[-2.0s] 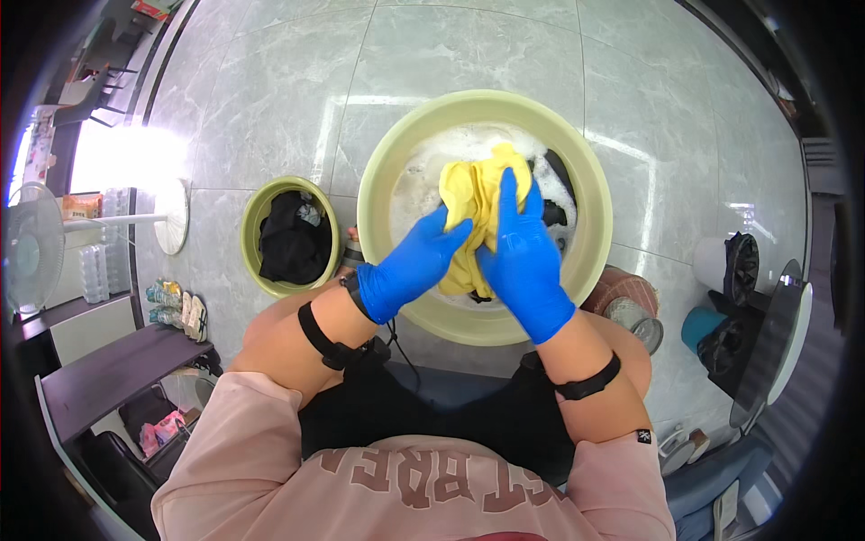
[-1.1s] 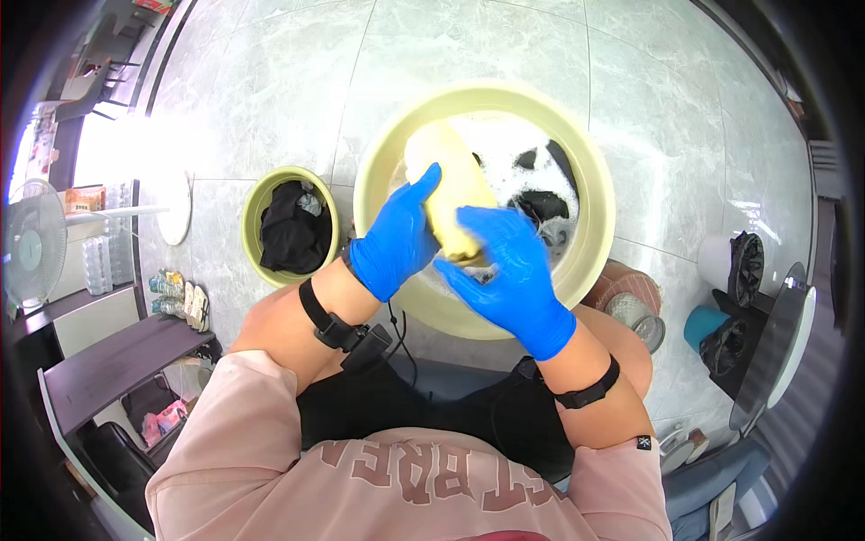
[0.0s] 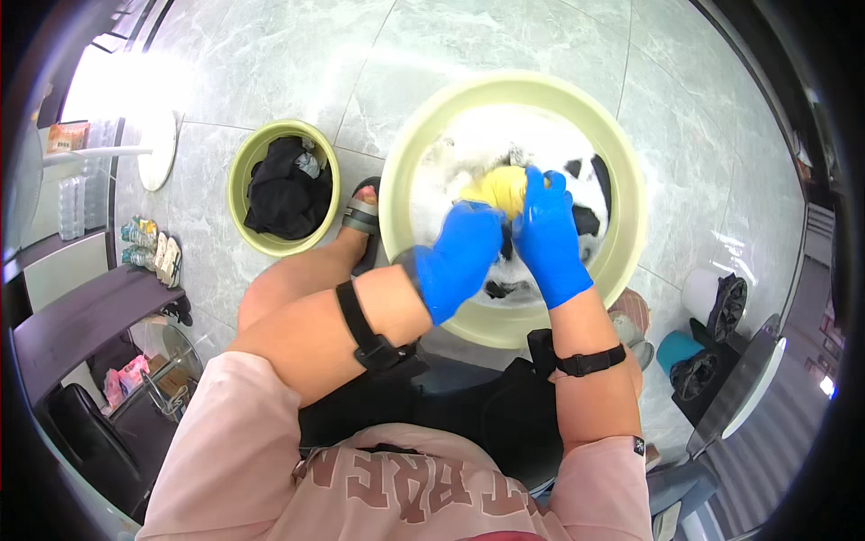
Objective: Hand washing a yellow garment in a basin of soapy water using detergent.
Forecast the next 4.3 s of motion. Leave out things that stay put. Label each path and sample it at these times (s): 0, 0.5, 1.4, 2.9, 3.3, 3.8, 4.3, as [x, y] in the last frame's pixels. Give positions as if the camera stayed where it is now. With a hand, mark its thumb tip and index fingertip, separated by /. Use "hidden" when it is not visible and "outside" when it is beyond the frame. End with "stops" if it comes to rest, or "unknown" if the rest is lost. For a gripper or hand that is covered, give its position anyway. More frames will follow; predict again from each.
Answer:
yellow garment: [496, 192] [484, 211] [479, 195] [530, 199] [533, 208] [557, 220] [574, 205]
left hand: [496, 211]/[502, 212] [443, 138]/[466, 138] [424, 105]/[454, 108] [520, 191]/[522, 179] [512, 150]/[524, 160] [519, 160]/[518, 166] [577, 247]/[584, 167]
right hand: [524, 211]/[532, 171] [505, 209]/[509, 182] [476, 215]/[483, 178] [524, 180]/[536, 175] [552, 173]/[558, 168] [601, 220]/[609, 199] [597, 224]/[586, 185]

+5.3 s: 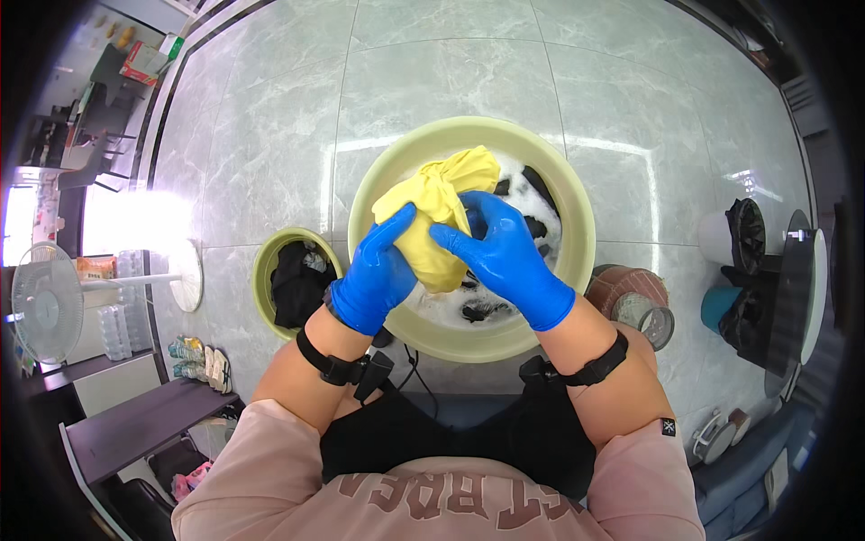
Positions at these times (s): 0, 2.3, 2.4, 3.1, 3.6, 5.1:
yellow garment: [435, 210] [426, 234] [427, 233] [398, 248] [407, 246] [428, 258]
left hand: [406, 207]/[427, 185] [376, 199]/[437, 187] [371, 200]/[432, 187] [371, 201]/[433, 189] [372, 199]/[437, 190] [477, 271]/[489, 216]
right hand: [436, 234]/[450, 206] [520, 159]/[537, 143] [525, 151]/[542, 137] [423, 267]/[413, 242] [440, 240]/[463, 213] [475, 190]/[478, 160]

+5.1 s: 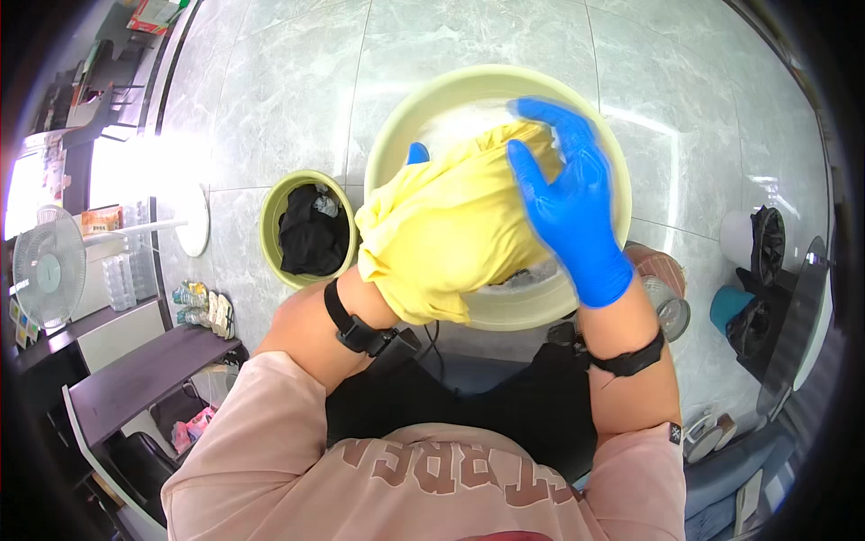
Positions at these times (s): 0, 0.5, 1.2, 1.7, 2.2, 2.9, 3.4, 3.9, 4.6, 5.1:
yellow garment: [453, 219] [460, 199] [444, 188] [481, 189] [436, 168] [468, 164] [461, 163] [457, 186] [415, 216] [435, 221]
left hand: [508, 240]/[528, 179] [495, 204]/[520, 163] [498, 220]/[502, 150] [507, 206]/[531, 154] [486, 199]/[490, 139] [494, 190]/[514, 144] [469, 206]/[465, 153] [465, 202]/[453, 125] [459, 226]/[453, 158] [473, 241]/[485, 181]
right hand: [515, 146]/[521, 112] [544, 112]/[547, 107] [474, 212]/[505, 166] [379, 311]/[369, 233] [469, 238]/[481, 167] [411, 296]/[392, 233] [422, 257]/[423, 184] [570, 121]/[553, 129] [570, 136]/[553, 147] [792, 375]/[789, 380]

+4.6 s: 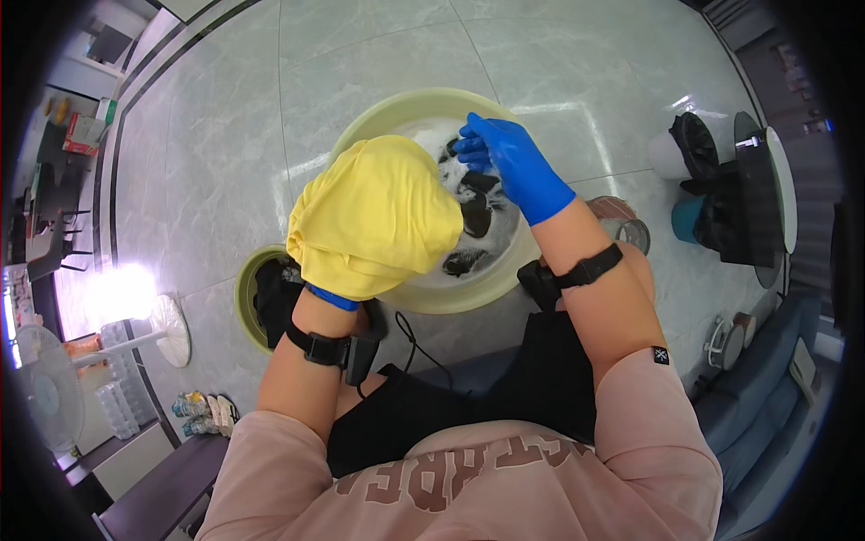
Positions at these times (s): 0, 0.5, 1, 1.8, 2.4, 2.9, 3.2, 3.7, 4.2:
yellow garment: [374, 216] [392, 216] hidden hidden hidden hidden hidden [454, 212] [435, 205]
metal spoon: hidden hidden [626, 257] [621, 245] [617, 237] [638, 249] [646, 239] [546, 155] [607, 170]
left hand: [412, 213]/[389, 161] [428, 225]/[419, 169] unknown
right hand: [472, 118]/[465, 134] [725, 161]/[720, 160] [637, 251]/[634, 263] [623, 233]/[617, 236] [623, 228]/[620, 233] [660, 253]/[652, 254] [677, 251]/[669, 251] [613, 160]/[596, 156] [660, 208]/[653, 191]

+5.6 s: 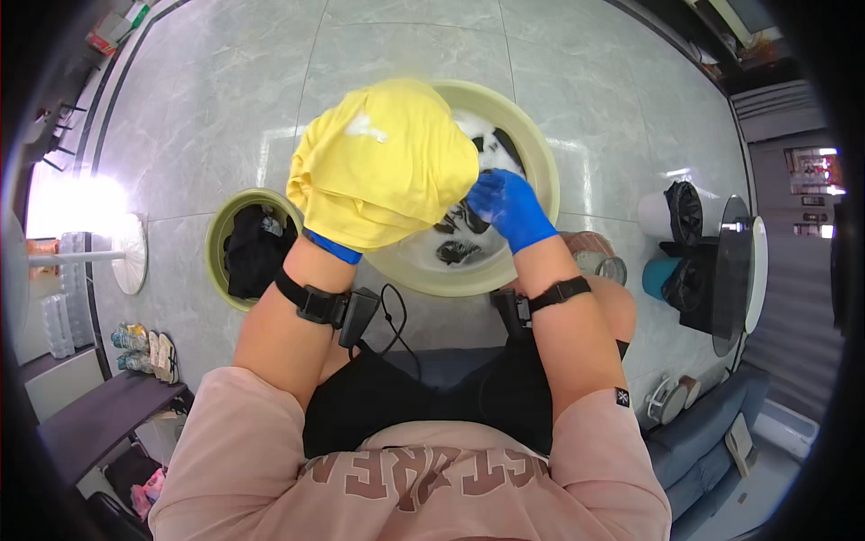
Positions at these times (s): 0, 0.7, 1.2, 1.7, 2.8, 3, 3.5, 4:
yellow garment: [384, 162] [363, 142] [393, 151] [414, 157] [431, 142] [422, 148] [434, 147] [435, 167]
left hand: [431, 170]/[417, 110] [413, 155]/[402, 103] [453, 160]/[449, 110] [473, 153]/[457, 115] [452, 167]/[441, 117] [467, 168]/[458, 106] [421, 143]/[433, 124] [474, 178]/[476, 128]
right hand: [493, 169]/[484, 173] [472, 177]/[462, 178] [528, 120]/[501, 120] [481, 75]/[449, 90] [411, 214]/[422, 146] [429, 187]/[441, 122] [421, 210]/[430, 148] [514, 122]/[495, 127]

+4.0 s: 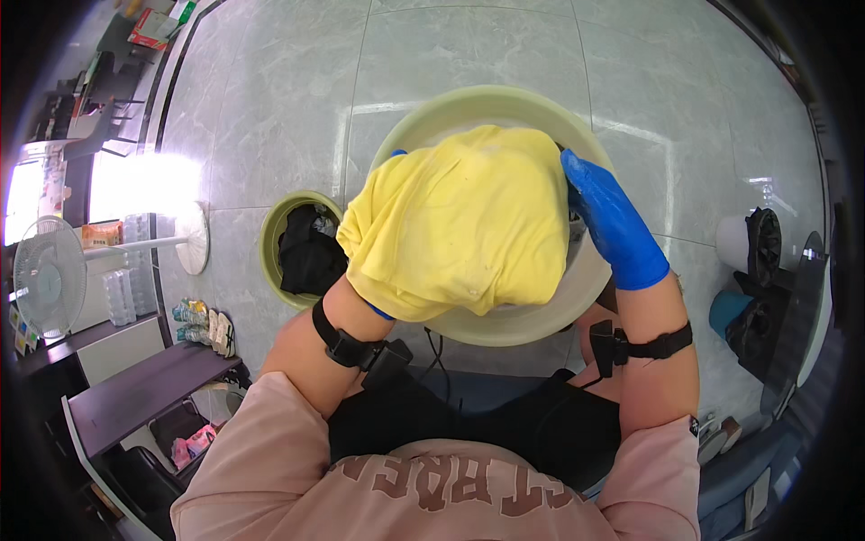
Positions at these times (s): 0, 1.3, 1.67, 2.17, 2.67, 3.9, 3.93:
yellow garment: [457, 219] [493, 194] [505, 178] [459, 182] [462, 184] [470, 165] [468, 170]
left hand: [498, 244]/[504, 178] [447, 208]/[470, 186] [483, 206]/[499, 179] [452, 179]/[480, 170] [454, 187]/[480, 174] [457, 179]/[477, 166] [448, 172]/[474, 165]
right hand: [565, 158]/[544, 156] [564, 175]/[544, 152] [501, 185]/[491, 161] [461, 232]/[469, 191] [471, 231]/[468, 197] [476, 207]/[468, 179] [464, 225]/[466, 189]

